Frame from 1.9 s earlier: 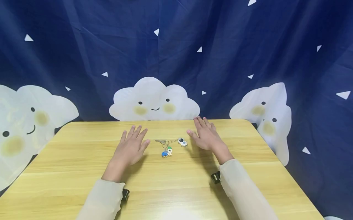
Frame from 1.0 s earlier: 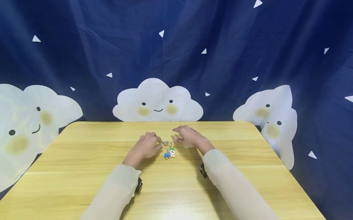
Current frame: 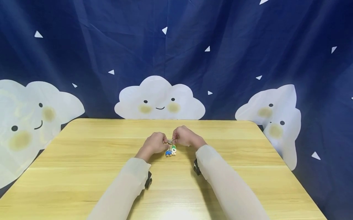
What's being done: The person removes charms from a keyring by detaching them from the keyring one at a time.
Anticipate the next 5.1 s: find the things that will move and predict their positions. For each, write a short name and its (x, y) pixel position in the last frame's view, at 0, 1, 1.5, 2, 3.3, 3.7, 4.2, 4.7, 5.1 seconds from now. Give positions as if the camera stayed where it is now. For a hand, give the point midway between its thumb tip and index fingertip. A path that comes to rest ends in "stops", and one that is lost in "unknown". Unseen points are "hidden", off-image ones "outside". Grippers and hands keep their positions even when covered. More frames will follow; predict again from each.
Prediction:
keyring with key and blue and green charms: (170, 147) (168, 138) (167, 128) (168, 124) (174, 125) stops
white astronaut charm: hidden (176, 140) (168, 136) (166, 134) (177, 135) (176, 134) (172, 135) (171, 135) (173, 133)
left hand: (167, 147) (167, 131) (169, 122) (169, 115) stops
right hand: (173, 142) (169, 130) (170, 122) (172, 118) (175, 121) (177, 119) (175, 120) stops

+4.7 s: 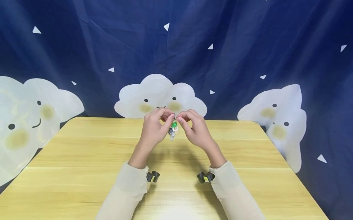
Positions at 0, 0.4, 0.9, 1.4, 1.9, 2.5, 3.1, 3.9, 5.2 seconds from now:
white astronaut charm: (172, 136) (174, 133) (171, 133) (171, 134) (173, 135) (173, 136) (179, 134) (180, 135) (183, 134)
right hand: (177, 119) (175, 120) (173, 123) (172, 125) (175, 124) (172, 125) (179, 123) (178, 125) (183, 121)

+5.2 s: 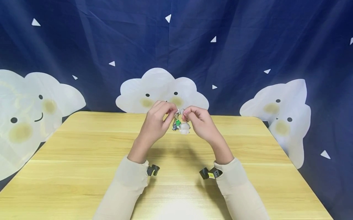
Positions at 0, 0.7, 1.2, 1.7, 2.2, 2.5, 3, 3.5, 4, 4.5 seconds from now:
white astronaut charm: (185, 128) (186, 128) (185, 129) (188, 129) (190, 129) (190, 128) (189, 127) (187, 137) (184, 134) (185, 133)
right hand: (184, 116) (184, 116) (184, 117) (186, 116) (187, 115) (188, 115) (187, 115) (184, 125) (182, 125) (184, 122)

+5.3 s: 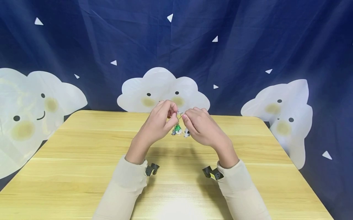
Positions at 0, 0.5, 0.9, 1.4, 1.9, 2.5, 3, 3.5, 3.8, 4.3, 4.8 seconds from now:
keyring with key and blue and green charms: (177, 126) (178, 127) (181, 128) (186, 127) (187, 127) (181, 127) (183, 127) (182, 129) (184, 128) (180, 128) (180, 124)
white astronaut charm: (187, 133) (190, 135) (196, 135) (197, 133) (196, 133) (196, 134) (193, 133) stops
left hand: (174, 114) (175, 116) (180, 116) (181, 114) (184, 119) (182, 116) (180, 116) (184, 122) (184, 122) (181, 121) (177, 116)
right hand: (185, 122) (187, 122) (191, 121) (192, 120) (192, 120) stops

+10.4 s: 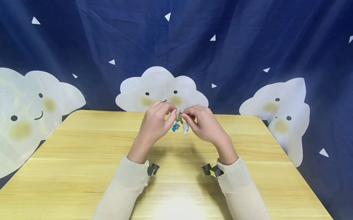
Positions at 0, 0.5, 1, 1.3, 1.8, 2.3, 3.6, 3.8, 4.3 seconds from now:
keyring with key and blue and green charms: (177, 121) (177, 120) (177, 120) (171, 115) (164, 113) (162, 113) (167, 116) stops
white astronaut charm: (185, 128) (185, 128) (186, 128) (188, 127) (188, 129) (184, 141) (186, 136) stops
left hand: (173, 110) (172, 110) (172, 110) (165, 105) (156, 102) (157, 102) (162, 104) stops
right hand: (181, 117) (181, 118) (181, 118) (184, 116) (184, 120) (182, 132) (185, 126) (185, 124) (187, 119)

